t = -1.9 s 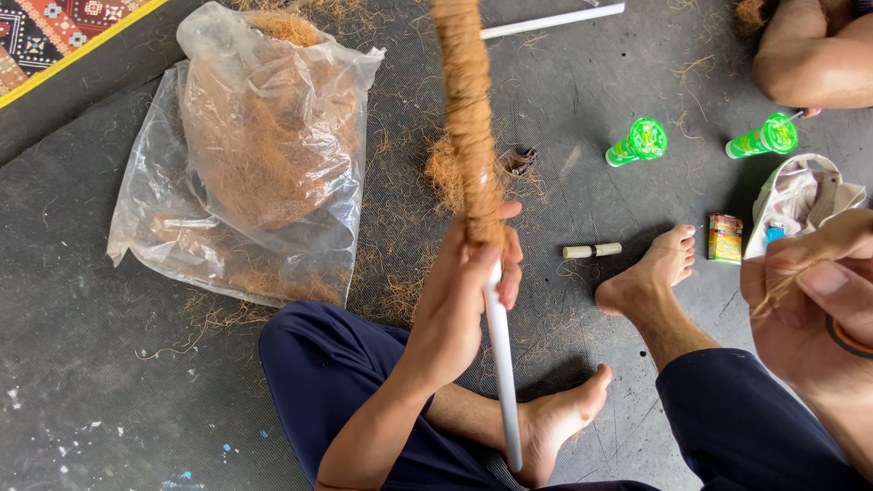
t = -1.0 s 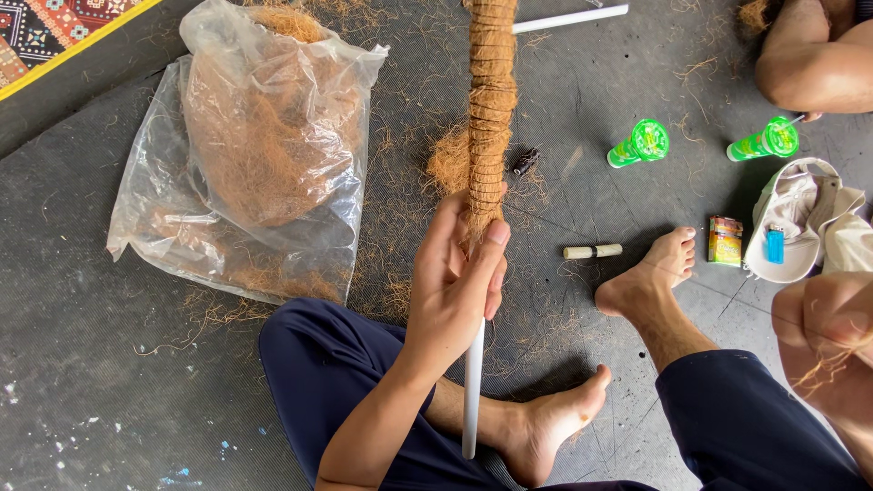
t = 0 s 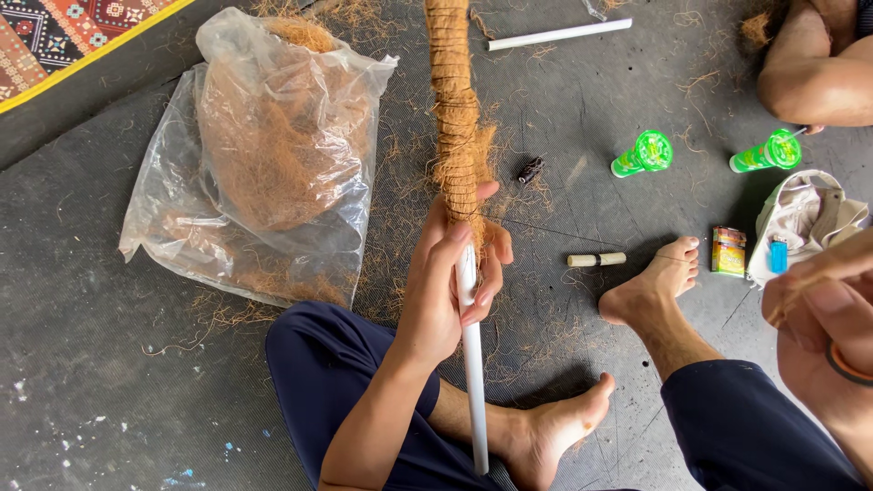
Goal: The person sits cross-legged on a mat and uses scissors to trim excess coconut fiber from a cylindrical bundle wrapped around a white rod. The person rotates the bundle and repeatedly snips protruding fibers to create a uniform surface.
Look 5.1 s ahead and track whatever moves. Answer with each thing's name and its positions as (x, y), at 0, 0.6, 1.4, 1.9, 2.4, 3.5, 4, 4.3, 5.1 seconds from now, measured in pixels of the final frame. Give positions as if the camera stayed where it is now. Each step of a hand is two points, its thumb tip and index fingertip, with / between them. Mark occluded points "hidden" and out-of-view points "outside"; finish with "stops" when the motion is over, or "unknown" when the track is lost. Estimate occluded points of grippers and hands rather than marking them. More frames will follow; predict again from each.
white rod wrapped in coconut fiber: (460, 184) (460, 183) (534, 199) (552, 207) (555, 206) (559, 206) (568, 189) (572, 193) (584, 190)
black-handled scissors: (846, 363) (826, 312) (591, 336) (577, 344) (575, 347) (573, 347) (561, 332) (561, 327) (566, 323)
left hand: (460, 225)/(495, 189) (451, 222)/(499, 207) (505, 262)/(527, 265) (522, 277)/(536, 266) (528, 280)/(526, 236) (528, 278)/(527, 237) (531, 274)/(526, 231) (533, 276)/(531, 233) (537, 271)/(537, 233)
right hand: (824, 291)/(805, 280) (803, 244)/(805, 245) (612, 387)/(613, 416) (573, 393)/(582, 448) (569, 394)/(590, 453) (565, 394)/(580, 454) (551, 386)/(581, 440) (554, 370)/(576, 425) (559, 364)/(576, 406)

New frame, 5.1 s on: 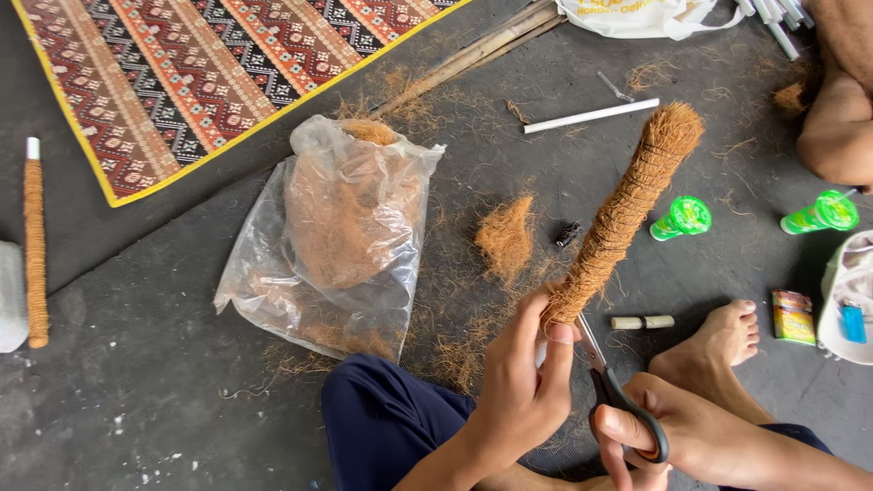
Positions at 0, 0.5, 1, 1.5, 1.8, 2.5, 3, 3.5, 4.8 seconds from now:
white rod wrapped in coconut fiber: (600, 254) (560, 248) (566, 248) (580, 252) (583, 251) (580, 254) (582, 249) (582, 251) (583, 260)
black-handled scissors: (606, 379) (600, 383) (599, 381) (598, 377) (599, 376) (596, 374) (590, 364) (586, 349) (581, 363)
left hand: (565, 325)/(563, 292) (540, 315)/(556, 308) (548, 322)/(554, 307) (556, 323)/(559, 300) (558, 324)/(559, 292) (554, 323)/(558, 301) (554, 319)/(556, 308) (559, 321)/(562, 311) (560, 329)/(557, 298)
right hand: (599, 417)/(626, 469) (608, 419)/(611, 470) (613, 414)/(625, 484) (608, 410)/(621, 474) (600, 407)/(620, 470) (603, 406)/(621, 470) (585, 387)/(617, 437) (588, 389)/(597, 395) (573, 390)/(595, 412)

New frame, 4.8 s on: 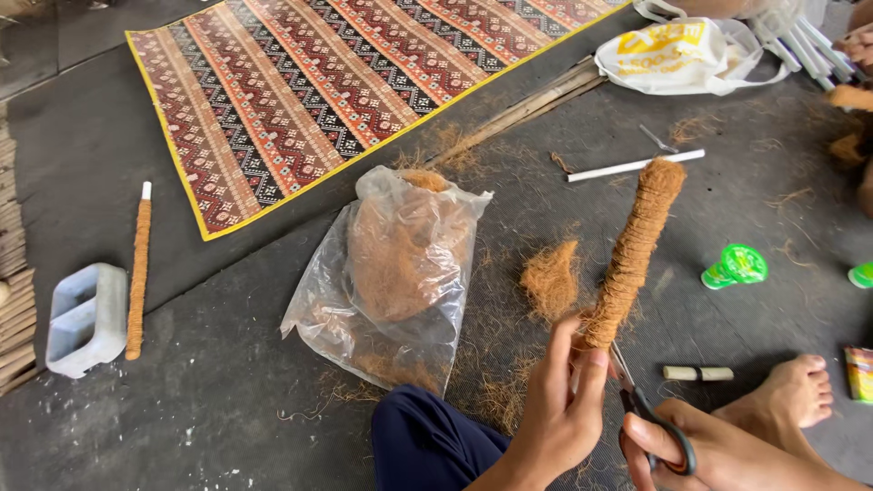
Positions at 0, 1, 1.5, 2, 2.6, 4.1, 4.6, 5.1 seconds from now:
white rod wrapped in coconut fiber: (621, 286) (623, 285) (583, 288) (571, 288) (599, 284) (535, 296) (541, 296) (554, 296)
black-handled scissors: (634, 398) (630, 396) (627, 390) (631, 388) (627, 397) (622, 408) (623, 411) (617, 416)
left hand: (599, 351)/(598, 323) (601, 351)/(597, 319) (575, 337)/(588, 318) (559, 325)/(582, 309) (582, 342)/(578, 317) (574, 339)/(568, 337) (577, 338)/(572, 330) (585, 345)/(581, 332)
right hand: (624, 423)/(653, 453) (630, 416)/(652, 443) (614, 416)/(653, 464) (619, 417)/(661, 464) (628, 432)/outside (616, 446)/outside (618, 449)/outside (617, 454)/outside

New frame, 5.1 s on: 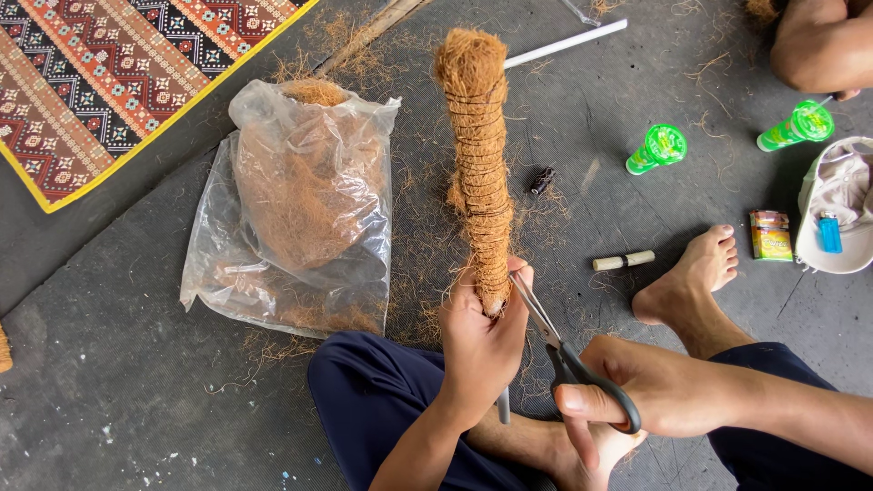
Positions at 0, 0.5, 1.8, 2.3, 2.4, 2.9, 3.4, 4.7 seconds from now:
white rod wrapped in coconut fiber: (488, 229) (510, 232) (508, 222) (556, 221) (564, 222) (547, 217) (553, 218) (514, 222)
black-handled scissors: (562, 355) (557, 344) (597, 299) (616, 257) (615, 256) (614, 260) (622, 252) (607, 269)
left hand: (526, 281)/(521, 267) (538, 282)/(534, 276) (491, 265)/(521, 250) (551, 293)/(542, 269) (555, 295)/(546, 271) (544, 289)/(536, 267) (550, 290)/(536, 264) (503, 276)/(521, 264)
right hand: (564, 401)/(602, 462) (558, 386)/(588, 454) (574, 337)/(624, 333) (607, 284)/(689, 277) (616, 288)/(687, 281) (622, 297)/(679, 276) (630, 280)/(682, 282) (614, 302)/(663, 290)

